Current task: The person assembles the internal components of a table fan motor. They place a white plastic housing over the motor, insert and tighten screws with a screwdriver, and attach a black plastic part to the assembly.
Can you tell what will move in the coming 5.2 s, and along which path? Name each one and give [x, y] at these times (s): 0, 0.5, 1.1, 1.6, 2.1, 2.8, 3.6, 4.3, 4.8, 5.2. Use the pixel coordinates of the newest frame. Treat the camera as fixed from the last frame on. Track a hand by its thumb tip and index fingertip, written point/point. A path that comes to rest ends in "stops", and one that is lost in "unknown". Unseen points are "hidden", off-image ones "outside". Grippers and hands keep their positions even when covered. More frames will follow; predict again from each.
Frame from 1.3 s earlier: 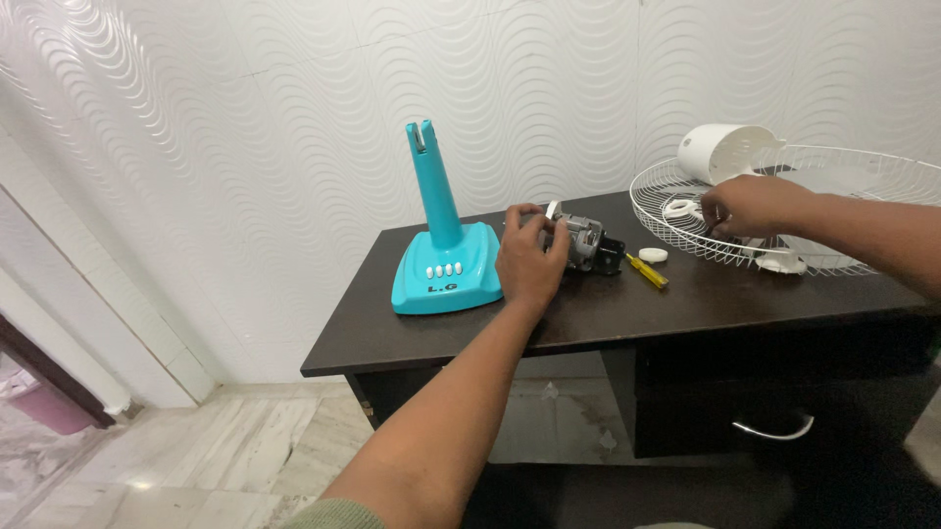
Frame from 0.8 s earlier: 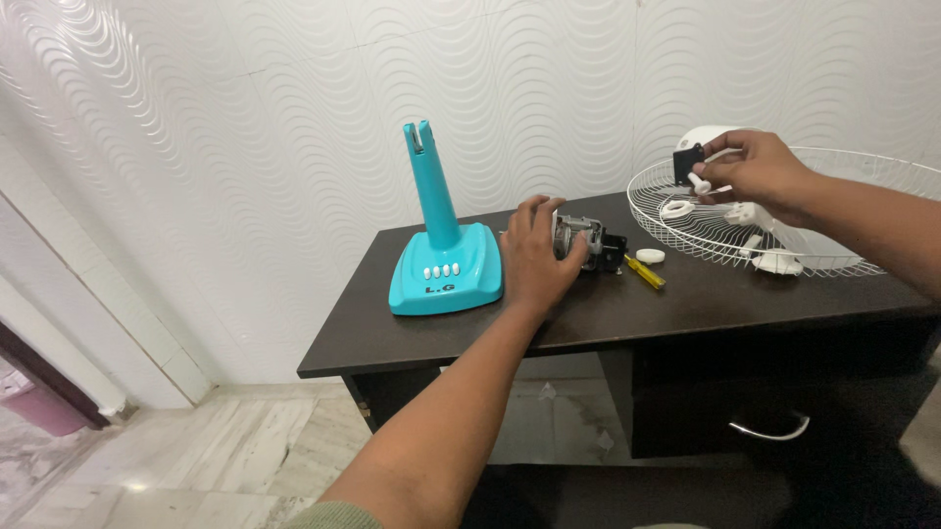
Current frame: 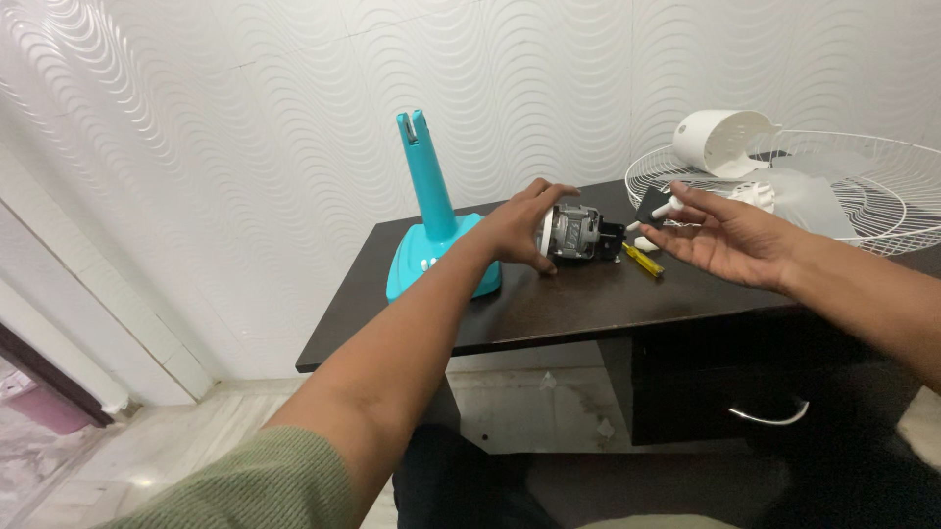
metal fan motor with white end plate: [575, 234] [573, 234] [572, 231] [562, 217] [561, 215] [554, 210] stops
black gearbox cover with white knob: [656, 207] [654, 216] [649, 215] [633, 198] [617, 195] [609, 189] [602, 176] [596, 194] [597, 197] [591, 191]
left hand: [550, 276]/[577, 193] [558, 241]/[559, 200] [555, 267]/[548, 198] [550, 249]/[538, 197] [548, 247]/[535, 196] [543, 233]/[530, 194] [545, 231]/[528, 192] [546, 233]/[527, 193] [545, 233]/[530, 193] [542, 221]/[530, 194]
right hand: [675, 188]/[663, 208] [666, 188]/[660, 212] [661, 190]/[654, 214] [644, 172]/[628, 188] [627, 170]/[620, 193] [607, 180]/[602, 177] [597, 182]/[591, 174] [590, 209]/[588, 184] [600, 227]/[589, 188] [604, 226]/[581, 180]

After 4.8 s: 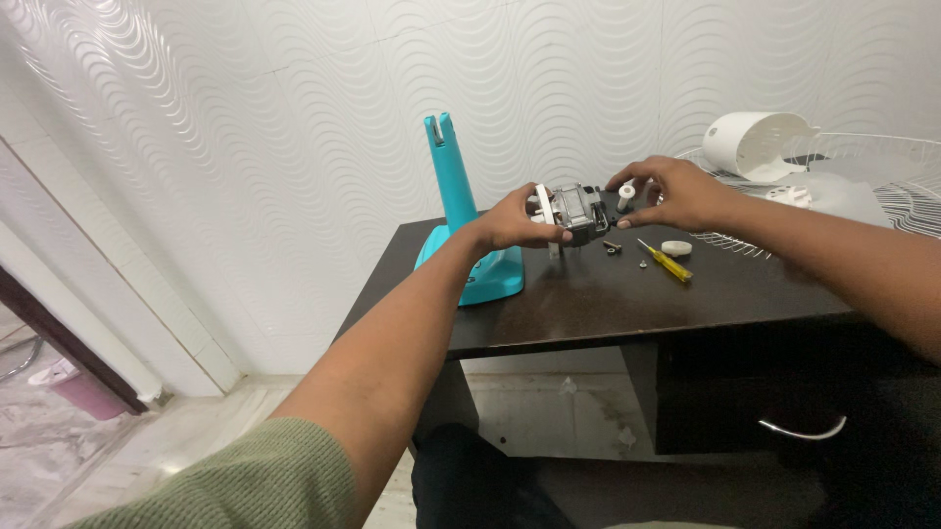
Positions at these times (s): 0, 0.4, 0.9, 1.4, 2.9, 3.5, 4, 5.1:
metal fan motor with white end plate: [572, 212] [570, 212] [565, 217] [573, 231] [578, 244] stops
black gearbox cover with white knob: [619, 201] [613, 196] [609, 184] [623, 232] [618, 247] stops
small white plastic disc: [676, 247] [676, 247] [676, 247] [676, 247] [676, 247] [651, 227] [629, 208] [615, 210]
left hand: [565, 238]/[550, 196] [563, 225]/[551, 198] [536, 177]/[556, 239] [536, 167]/[562, 237] [578, 258]/[549, 224] stops
right hand: [622, 232]/[611, 192] [626, 232]/[603, 184] [626, 206]/[607, 194] [625, 200]/[623, 226] [676, 224]/[670, 220] [674, 257]/[660, 246] [634, 221]/[629, 202] [624, 223]/[612, 205]

